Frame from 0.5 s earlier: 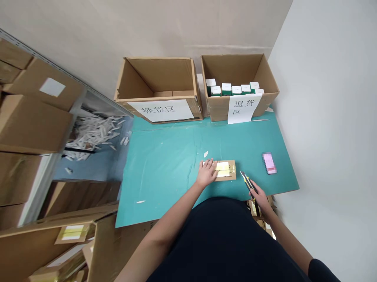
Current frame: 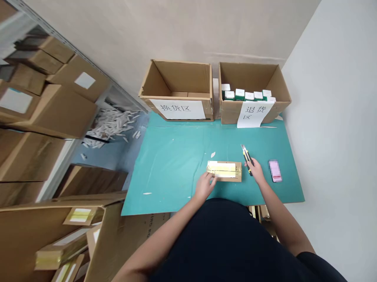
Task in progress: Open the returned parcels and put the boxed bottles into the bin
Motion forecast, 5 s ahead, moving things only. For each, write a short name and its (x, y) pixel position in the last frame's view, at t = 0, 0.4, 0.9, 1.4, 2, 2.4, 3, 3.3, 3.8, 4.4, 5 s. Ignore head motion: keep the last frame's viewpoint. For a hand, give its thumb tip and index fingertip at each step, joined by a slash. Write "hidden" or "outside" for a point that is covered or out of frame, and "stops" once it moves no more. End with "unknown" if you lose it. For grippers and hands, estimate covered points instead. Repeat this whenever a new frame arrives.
yellow and black utility knife: (247, 159) (241, 164) (246, 154) (245, 158) (246, 169) (246, 174) (246, 173) (246, 175) (246, 177) (247, 181) (248, 180)
left hand: (216, 177)/(215, 178) (219, 174)/(215, 168) (229, 185)/(222, 164) (229, 192)/(227, 169) (212, 178)/(222, 166) (224, 174)/(224, 161) (221, 169)/(222, 162) stops
right hand: (247, 161)/(246, 160) (239, 166)/(240, 165) (244, 156)/(244, 156) (245, 160)/(245, 158) (245, 170)/(244, 169) (246, 175)/(246, 168) (246, 174)/(245, 167) (246, 176)/(246, 169) (246, 177)/(245, 171) (247, 182)/(246, 176) (249, 181)/(248, 175)

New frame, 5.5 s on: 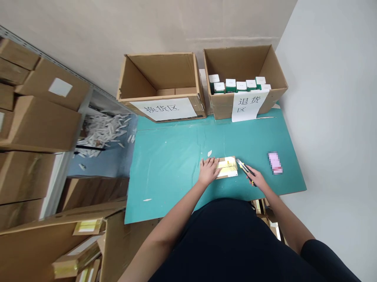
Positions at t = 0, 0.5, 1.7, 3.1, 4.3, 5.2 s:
yellow and black utility knife: (246, 171) (246, 174) (247, 180) (247, 184) (251, 160) (249, 166)
left hand: (220, 168)/(219, 159) (220, 168)/(220, 159) (221, 169)/(220, 159) (222, 169)/(221, 159) (215, 183)/(218, 175) (218, 178)/(220, 172)
right hand: (246, 172)/(245, 165) (246, 175)/(245, 168) (247, 182)/(246, 174) (250, 189)/(248, 180) (248, 162)/(251, 157) (227, 169)/(220, 160)

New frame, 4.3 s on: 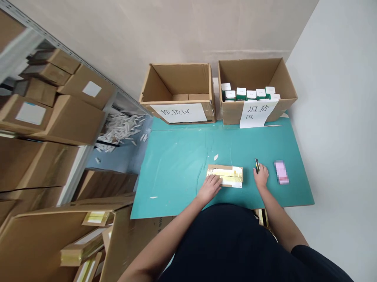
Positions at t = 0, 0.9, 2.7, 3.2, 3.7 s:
left hand: (220, 186)/(223, 179) (223, 183)/(225, 176) (219, 181)/(218, 179) (205, 178)/(208, 169) (212, 177)/(214, 169)
right hand: (254, 168)/(257, 164) (233, 174)/(226, 164) (232, 183)/(232, 183) (244, 177)/(241, 175) (238, 178)/(235, 168)

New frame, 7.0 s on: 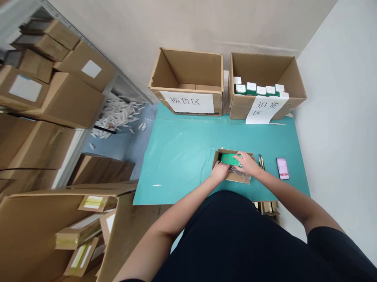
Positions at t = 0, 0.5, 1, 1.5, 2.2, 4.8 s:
small taped cardboard parcel: (232, 166) (232, 164) (232, 164) (233, 164) (232, 165) (236, 156)
green and white product box: (232, 160) (233, 155) (234, 155) (237, 157) (246, 152) (231, 173)
left hand: (230, 170)/(228, 170) (231, 169)/(228, 170) (231, 169)/(228, 167) (231, 170)/(228, 171) (232, 167)/(232, 159) (230, 180)/(229, 165)
right hand: (235, 166)/(231, 157) (234, 160)/(232, 156) (236, 159)/(235, 149) (240, 156)/(241, 150) (264, 146)/(261, 144) unknown

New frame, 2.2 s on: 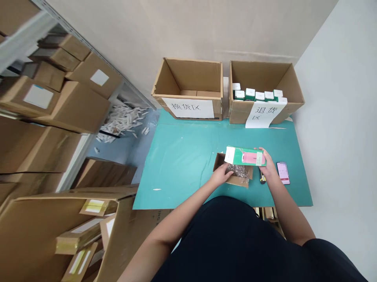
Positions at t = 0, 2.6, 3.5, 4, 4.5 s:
green and white product box: (245, 157) (231, 177) (232, 185) stops
left hand: (232, 172)/(232, 164) (230, 184)/(229, 170) (229, 191)/(229, 176) (233, 192)/(229, 173) (230, 184)/(229, 177)

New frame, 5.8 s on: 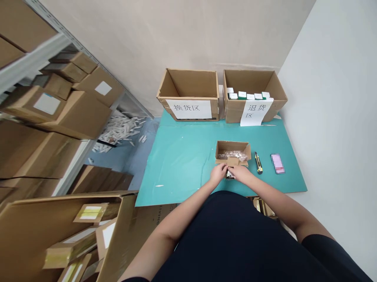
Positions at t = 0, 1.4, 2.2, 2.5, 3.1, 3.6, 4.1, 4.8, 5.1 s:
pale green bottle: hidden (239, 160) (242, 157) (240, 155) (238, 154) stops
left hand: (226, 166)/(228, 167) (218, 168)/(221, 162) (229, 169)/(231, 160) (235, 174)/(233, 155) (228, 169)/(234, 159) (224, 168)/(239, 165) (221, 162)/(239, 164) (225, 164)/(236, 160) (223, 164)/(238, 164)
right hand: (234, 174)/(228, 169) (244, 154)/(242, 140) (250, 143)/(246, 131) (248, 139)/(248, 129) (246, 143)/(235, 142) (251, 142)/(235, 137) (246, 138)/(233, 136) (247, 136)/(236, 136) (248, 140)/(235, 138)

